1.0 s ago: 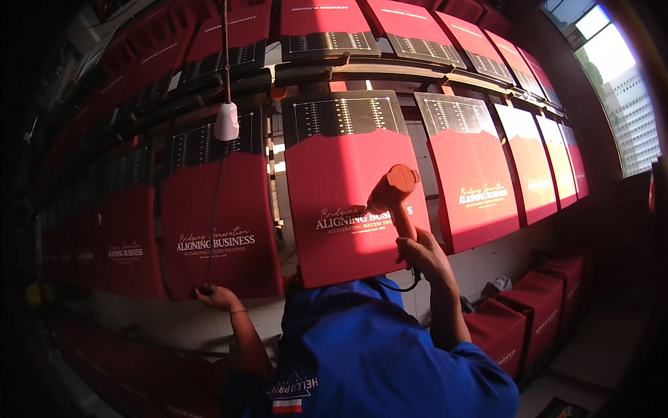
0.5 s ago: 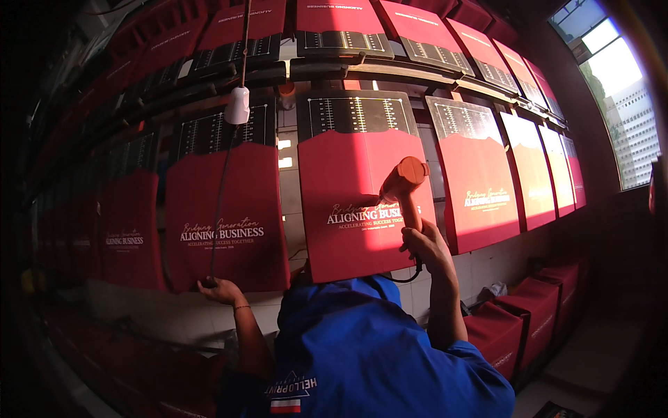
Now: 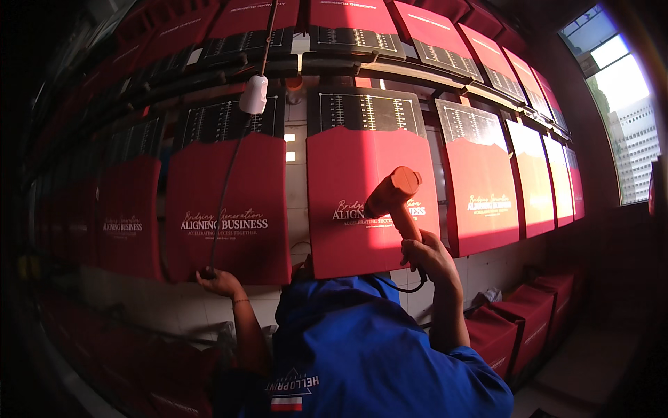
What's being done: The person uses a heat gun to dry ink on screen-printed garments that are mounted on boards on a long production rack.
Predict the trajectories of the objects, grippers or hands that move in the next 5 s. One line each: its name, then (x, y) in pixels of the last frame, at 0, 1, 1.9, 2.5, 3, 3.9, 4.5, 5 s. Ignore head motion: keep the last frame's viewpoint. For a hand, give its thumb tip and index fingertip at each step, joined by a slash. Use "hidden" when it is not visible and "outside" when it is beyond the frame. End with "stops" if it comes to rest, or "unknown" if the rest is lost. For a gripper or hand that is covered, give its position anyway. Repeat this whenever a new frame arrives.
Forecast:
orange heat gun: (396, 194) (374, 190) (360, 184) (368, 205) (379, 206) (408, 206) (425, 206) (444, 207)
power cord with white socket: (254, 95) (256, 93) (256, 91) (266, 95) (256, 90) (253, 93) (248, 95) (227, 98)
right hand: (405, 242)/(403, 245) (389, 236)/(390, 241) (372, 230)/(372, 233) (383, 254)/(383, 257) (388, 255)/(387, 255) (412, 253)/(411, 255) (424, 251)/(423, 254) (440, 248)/(439, 252)

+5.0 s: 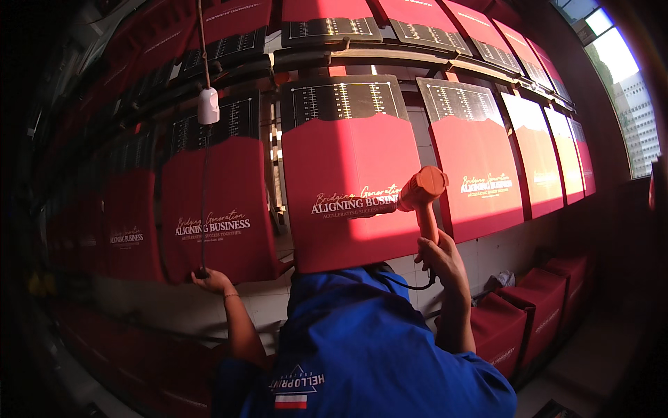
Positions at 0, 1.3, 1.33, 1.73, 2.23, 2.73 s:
orange heat gun: (424, 192) (236, 204) (233, 203) (226, 204) (221, 205) (215, 202)
power cord with white socket: (208, 107) (73, 196) (74, 193) (142, 155) (132, 154) (129, 153)
left hand: (200, 266)/(191, 272) (127, 273)/(130, 277) (128, 273)/(131, 278) (128, 266)/(129, 278) stops
right hand: (420, 237)/(422, 242) (243, 252)/(248, 256) (237, 251)/(244, 254) (222, 250)/(231, 250) (221, 250)/(228, 254) (215, 251)/(222, 251)

